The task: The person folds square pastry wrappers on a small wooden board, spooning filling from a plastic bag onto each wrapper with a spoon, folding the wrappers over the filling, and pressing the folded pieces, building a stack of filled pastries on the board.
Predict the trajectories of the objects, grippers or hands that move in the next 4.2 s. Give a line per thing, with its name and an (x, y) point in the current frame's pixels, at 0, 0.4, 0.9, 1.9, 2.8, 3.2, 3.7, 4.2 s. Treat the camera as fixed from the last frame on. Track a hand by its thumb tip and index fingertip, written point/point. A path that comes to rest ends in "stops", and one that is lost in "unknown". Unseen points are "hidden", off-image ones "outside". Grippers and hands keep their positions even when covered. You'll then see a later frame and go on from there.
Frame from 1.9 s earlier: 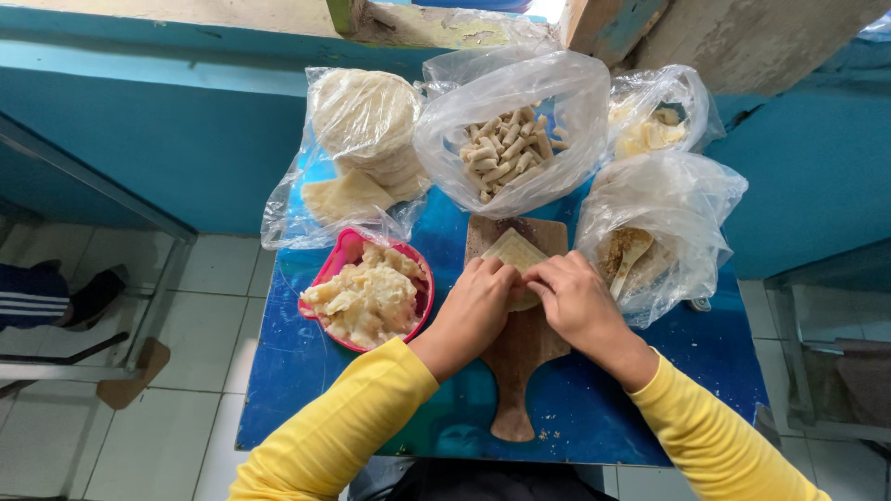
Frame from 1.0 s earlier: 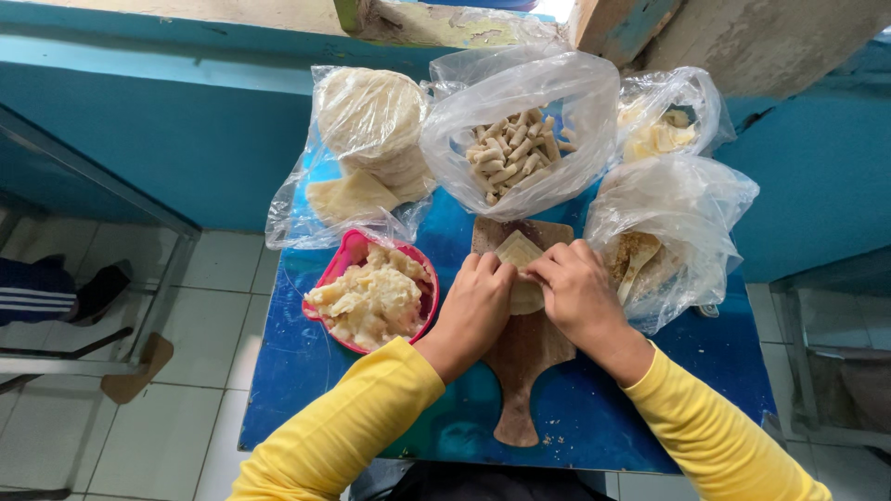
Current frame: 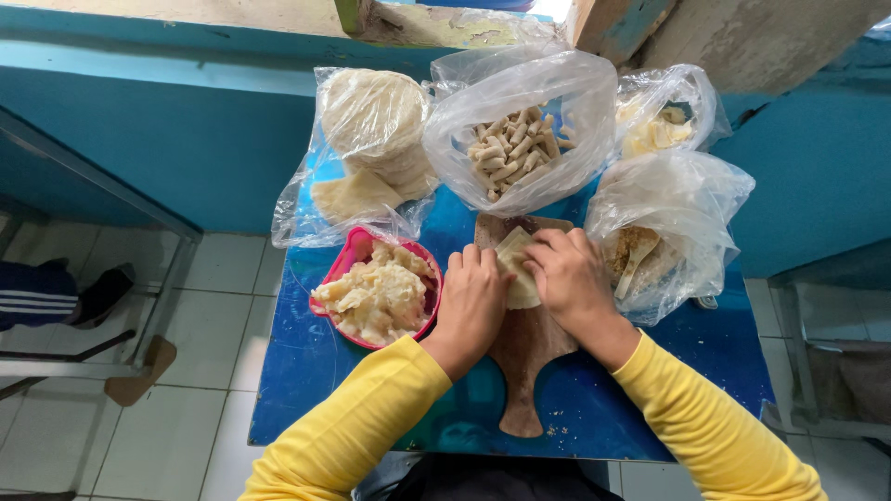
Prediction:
small rolled pastry wrapper: (526, 252) (526, 220) hidden hidden hidden hidden hidden hidden
wooden spoon: (635, 257) (635, 257) (635, 257) (639, 255) (668, 245) stops
small stack of pastry wrappers: (518, 274) (518, 274) (534, 272) (533, 321) (520, 339) stops
left hand: (513, 276)/(493, 265) (509, 272)/(490, 248) (518, 267)/(511, 258) (510, 313)/(516, 270) (537, 387)/(519, 320) (534, 401)/(524, 339) (500, 395)/(487, 346) (489, 383)/(477, 343)
right hand: (528, 265)/(525, 253) (532, 230)/(536, 222) (632, 265)/(624, 257) (615, 285)/(610, 269) (663, 228)/(671, 234) (679, 223)/(672, 223) (709, 232)/(694, 234) (711, 209)/(692, 217)

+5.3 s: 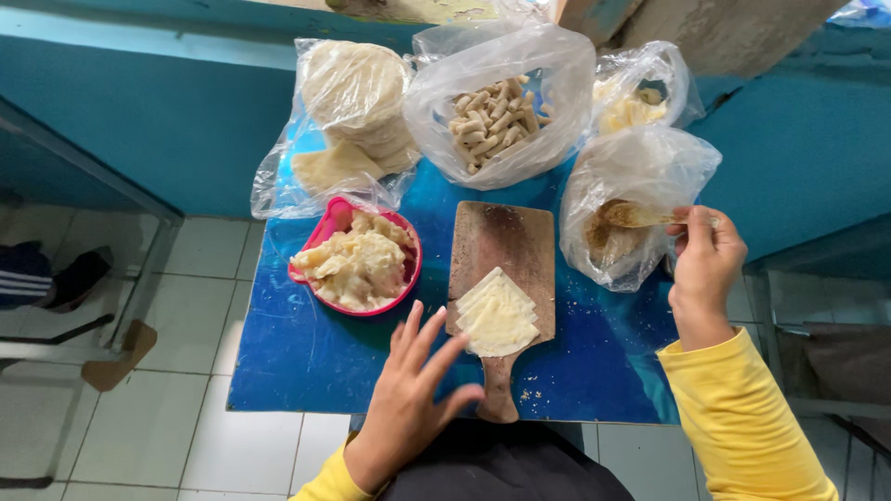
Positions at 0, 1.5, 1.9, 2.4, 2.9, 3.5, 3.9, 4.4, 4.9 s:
wooden spoon: (642, 217) (537, 327) (553, 322) (591, 300) (621, 222) stops
single pastry wrapper with filling: hidden (497, 323) (497, 323) (498, 325) (500, 319) (512, 314) (512, 317) (509, 321) (508, 299)
left hand: (480, 393)/(461, 334) (484, 330)/(472, 326) (480, 342)/(470, 332) (480, 339)/(474, 325) (480, 317)/(475, 303) (494, 319)/(503, 291) (501, 321)/(508, 302) (501, 339)/(499, 320) (499, 298)/(493, 296)
right hand: (697, 201)/(684, 204) (571, 347)/(566, 340) (602, 335)/(590, 332) (623, 324)/(614, 326) (593, 274)/(607, 262) (525, 309)/(539, 295) (527, 311)/(522, 291) (525, 320)/(516, 314) (512, 300)/(515, 298)

